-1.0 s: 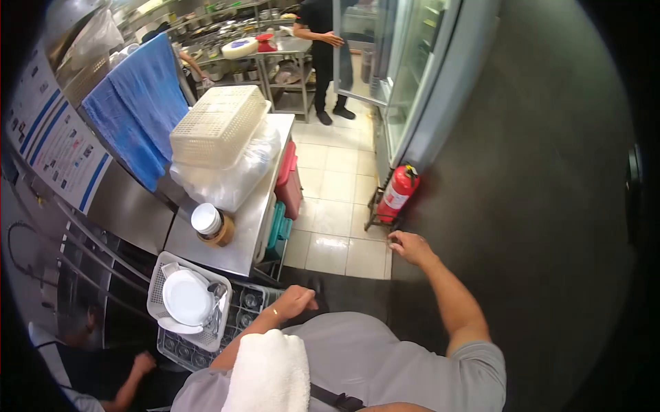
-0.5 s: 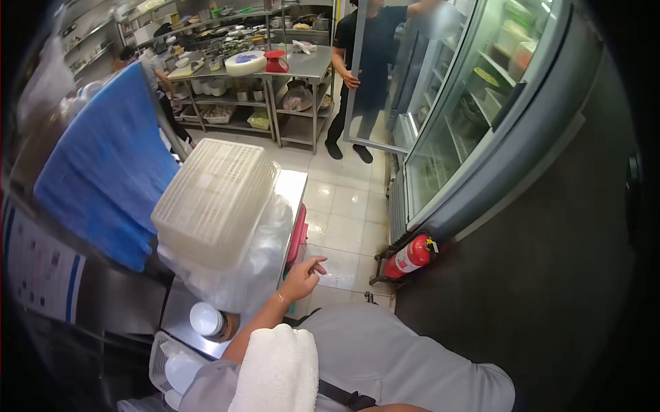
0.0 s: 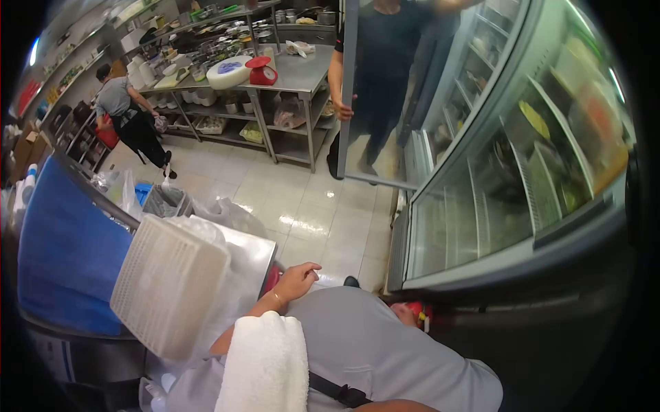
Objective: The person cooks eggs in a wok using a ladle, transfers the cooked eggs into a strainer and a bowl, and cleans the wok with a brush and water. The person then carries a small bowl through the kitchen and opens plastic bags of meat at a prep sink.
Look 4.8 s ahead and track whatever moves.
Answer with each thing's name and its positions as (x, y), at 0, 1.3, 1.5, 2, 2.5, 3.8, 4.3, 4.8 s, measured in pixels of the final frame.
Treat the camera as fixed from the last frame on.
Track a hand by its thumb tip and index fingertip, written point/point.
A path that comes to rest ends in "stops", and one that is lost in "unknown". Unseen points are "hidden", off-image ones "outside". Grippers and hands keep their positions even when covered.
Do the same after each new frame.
glass refrigerator door: (397, 91) (430, 97) (428, 104) (421, 98) (421, 98) hidden hidden hidden
left hand: (313, 274)/(319, 269) (249, 201)/(245, 207) (243, 202)/(242, 206) (246, 152)/(246, 157) (237, 151)/(237, 151) (288, 34)/(287, 33) (346, 28)/(348, 27) (366, 22)/(366, 21)
right hand: (392, 312)/(391, 309) (326, 141)/(330, 143) (323, 145)/(326, 146) (334, 171)/(337, 175) (322, 132)/(328, 134) (377, 87)/(376, 90) (384, 47)/(383, 48) (405, 72)/(404, 75)

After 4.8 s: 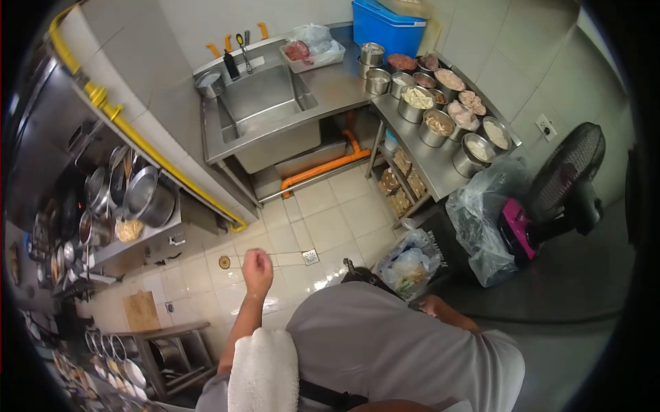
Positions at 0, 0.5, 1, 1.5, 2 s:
left hand: (266, 258)/(264, 257) (297, 139)/(297, 141) (281, 69)/(281, 70) (294, 37)/(289, 44) (286, 41)/(285, 45)
right hand: (425, 311)/(421, 309) (377, 163)/(376, 162) (335, 72)/(335, 73) (334, 39)/(335, 36) (334, 43)/(335, 44)

